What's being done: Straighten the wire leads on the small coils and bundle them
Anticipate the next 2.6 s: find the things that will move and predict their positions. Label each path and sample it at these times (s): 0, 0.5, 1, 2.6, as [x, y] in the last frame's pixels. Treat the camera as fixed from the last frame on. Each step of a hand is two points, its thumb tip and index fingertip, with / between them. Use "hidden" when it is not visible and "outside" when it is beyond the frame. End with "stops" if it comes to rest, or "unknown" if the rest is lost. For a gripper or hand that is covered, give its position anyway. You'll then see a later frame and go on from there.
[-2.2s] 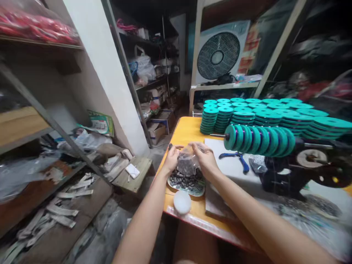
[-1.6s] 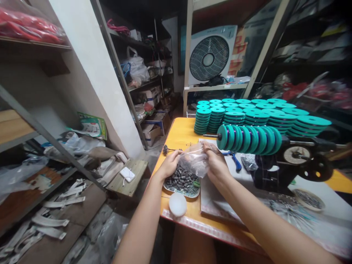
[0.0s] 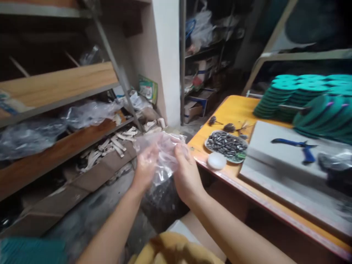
large clear plastic supply bag: hidden [151, 190] [151, 190] [157, 195]
right hand: [180, 140]/[174, 136] [182, 196]/[179, 196] [183, 199]/[181, 199] [177, 190]/[176, 190]

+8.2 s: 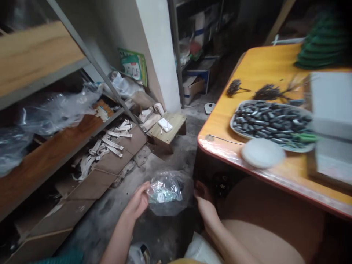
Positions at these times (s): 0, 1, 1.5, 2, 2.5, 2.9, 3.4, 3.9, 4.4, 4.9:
large clear plastic supply bag: [169, 192] [174, 209] stops

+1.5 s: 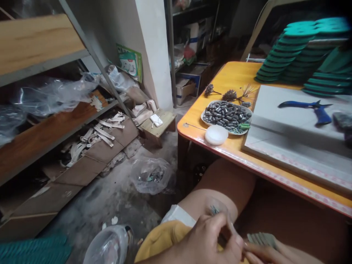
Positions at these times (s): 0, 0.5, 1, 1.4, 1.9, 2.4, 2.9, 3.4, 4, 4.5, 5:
small zip bag of greenish metal parts: [219, 213] [236, 216] [253, 227] [283, 247] [282, 248] [285, 252] [262, 214] [310, 218] [312, 138] outside outside
left hand: [243, 242]/[231, 242] [253, 253]/[228, 240] [256, 248]/[243, 255] outside outside outside [241, 222]/[238, 232] [246, 169]/[246, 184] outside/[317, 146] [263, 122]/[261, 122] [265, 96]/[259, 97]

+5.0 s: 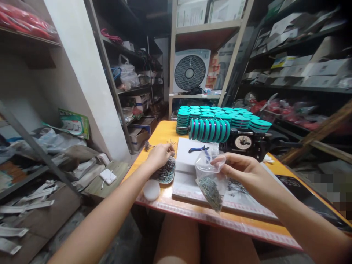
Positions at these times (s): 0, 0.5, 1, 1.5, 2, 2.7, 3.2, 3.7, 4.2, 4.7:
small zip bag of greenish metal parts: [211, 182] [207, 169] [191, 166] [176, 165] [173, 171] [173, 162] [175, 162] [171, 159] [166, 155] [168, 156]
left hand: [175, 153]/[173, 152] [164, 172]/[171, 161] [168, 166]/[170, 161] [165, 161]/[165, 160] [162, 162]/[162, 163] [160, 157]/[160, 161] [161, 163]/[162, 169] [163, 171]/[157, 167] [169, 166]/[167, 153] [164, 167]/[164, 152]
right hand: [215, 164]/[212, 166] [212, 151]/[209, 162] [174, 150]/[179, 158] [160, 159]/[161, 158] [184, 188]/[180, 176] [184, 151]/[183, 154] [186, 148]/[186, 151] [176, 142]/[175, 147] [167, 135]/[161, 135] [175, 152]/[179, 156]

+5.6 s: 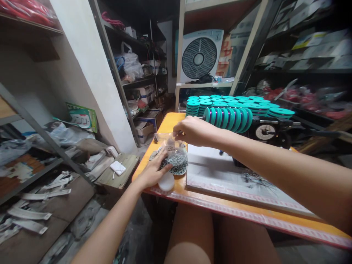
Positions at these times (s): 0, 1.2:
small zip bag of greenish metal parts: [172, 149] [173, 137]
left hand: [172, 165]/[172, 151] [171, 151]/[171, 146]
right hand: [173, 138]/[177, 138] [190, 111]/[186, 127]

